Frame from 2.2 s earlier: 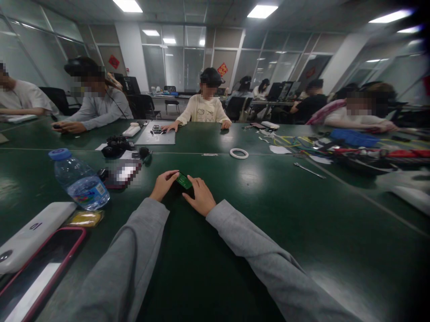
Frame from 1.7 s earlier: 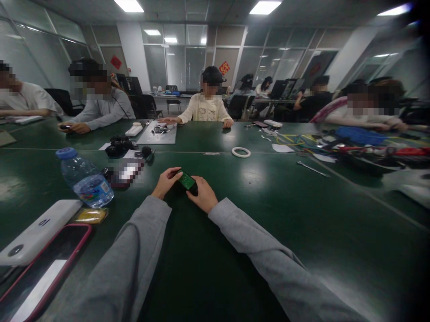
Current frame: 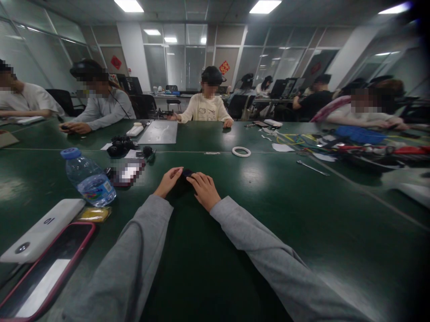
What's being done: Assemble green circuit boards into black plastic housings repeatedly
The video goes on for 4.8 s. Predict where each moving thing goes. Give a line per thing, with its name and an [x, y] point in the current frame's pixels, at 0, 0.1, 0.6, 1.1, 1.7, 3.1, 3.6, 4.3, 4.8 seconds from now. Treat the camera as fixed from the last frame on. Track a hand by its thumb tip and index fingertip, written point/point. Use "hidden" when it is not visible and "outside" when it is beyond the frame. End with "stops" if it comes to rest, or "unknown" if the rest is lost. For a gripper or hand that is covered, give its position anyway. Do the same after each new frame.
black plastic housing: [187, 181] [187, 180] [187, 182] [192, 183] [192, 182] [195, 181] [194, 181] [192, 179] [197, 181]
right hand: [196, 190]/[186, 179] [193, 191]/[188, 178] [185, 197]/[186, 182] [198, 178]/[199, 176] [186, 178]/[192, 172] [192, 187]/[197, 173] [194, 186]/[193, 176] [192, 187]/[196, 173] [198, 183]/[200, 173]

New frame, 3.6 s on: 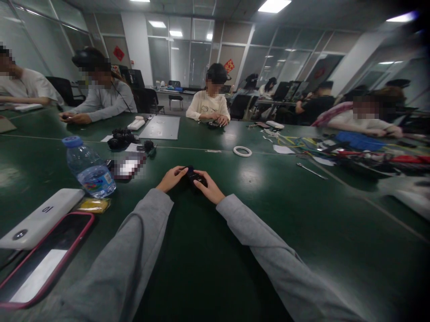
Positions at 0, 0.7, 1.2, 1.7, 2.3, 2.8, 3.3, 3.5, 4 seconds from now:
left hand: [187, 170]/[187, 169] [186, 169]/[184, 162] [192, 169]/[188, 157] [195, 178]/[191, 166] [193, 177]/[189, 167] stops

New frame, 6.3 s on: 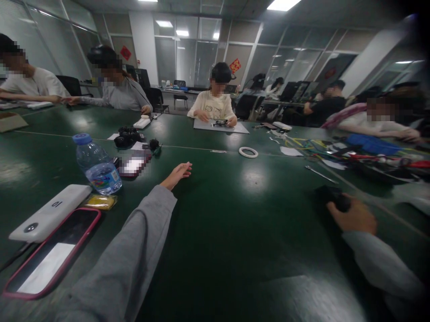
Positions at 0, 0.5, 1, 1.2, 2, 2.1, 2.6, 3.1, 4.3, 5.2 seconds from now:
black plastic housing: [333, 198] [216, 181] [204, 185] [212, 178] [220, 177] [224, 178] stops
left hand: [188, 163]/[192, 166] [189, 164]/[193, 167] [189, 164]/[192, 167] [189, 164]/[193, 167] [199, 178]/[200, 171] [199, 180]/[200, 171] [196, 173]/[197, 169] [197, 173]/[200, 169] [196, 171]/[198, 171] [194, 169]/[197, 170]
right hand: [321, 198]/[332, 189] [219, 189]/[220, 173] [206, 193]/[207, 176] [214, 186]/[218, 169] [216, 186]/[215, 175] [211, 189]/[211, 178] [201, 202]/[201, 186] [202, 201]/[202, 189] [210, 193]/[208, 183] [211, 191]/[208, 186]

